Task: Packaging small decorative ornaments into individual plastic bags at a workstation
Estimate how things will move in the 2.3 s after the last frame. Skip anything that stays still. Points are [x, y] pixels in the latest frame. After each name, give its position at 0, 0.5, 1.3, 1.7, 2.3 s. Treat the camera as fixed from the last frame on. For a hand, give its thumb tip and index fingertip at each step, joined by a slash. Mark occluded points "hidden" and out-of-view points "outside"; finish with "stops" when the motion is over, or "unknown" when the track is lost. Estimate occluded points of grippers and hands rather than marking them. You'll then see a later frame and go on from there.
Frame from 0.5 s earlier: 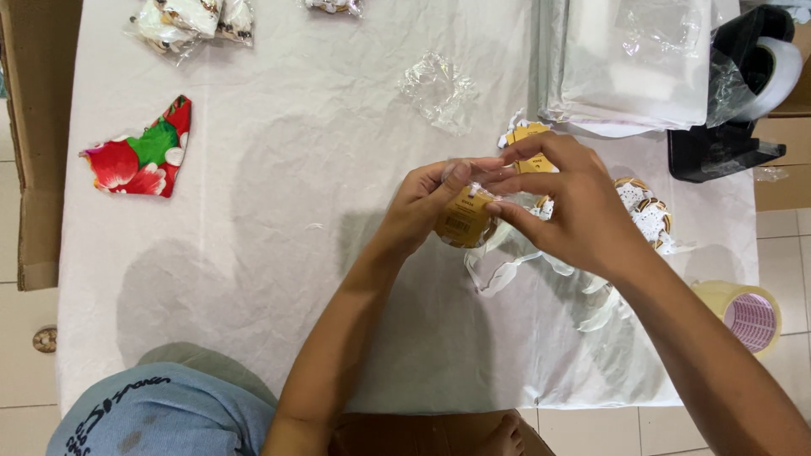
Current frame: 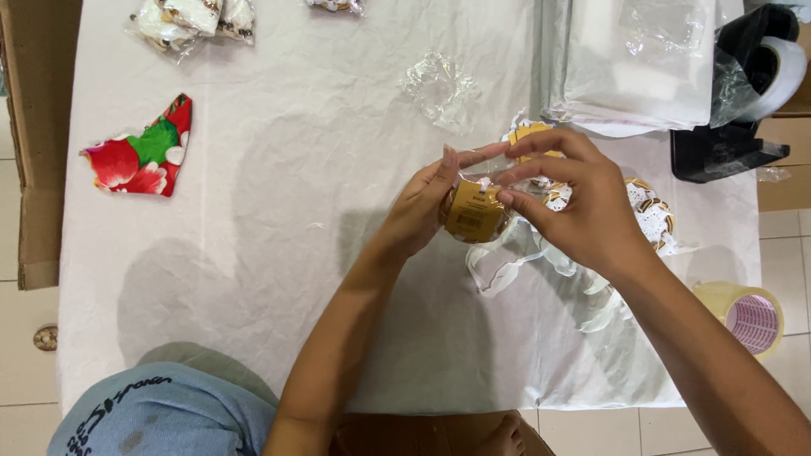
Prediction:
left hand: [452, 147]/[506, 146] [456, 146]/[499, 133] [466, 154]/[475, 194] [467, 157]/[496, 179] [495, 188]/[504, 187]
right hand: [499, 193]/[501, 183] [502, 193]/[502, 185] [507, 171]/[490, 165] [490, 176]/[496, 168] [514, 158]/[518, 147]

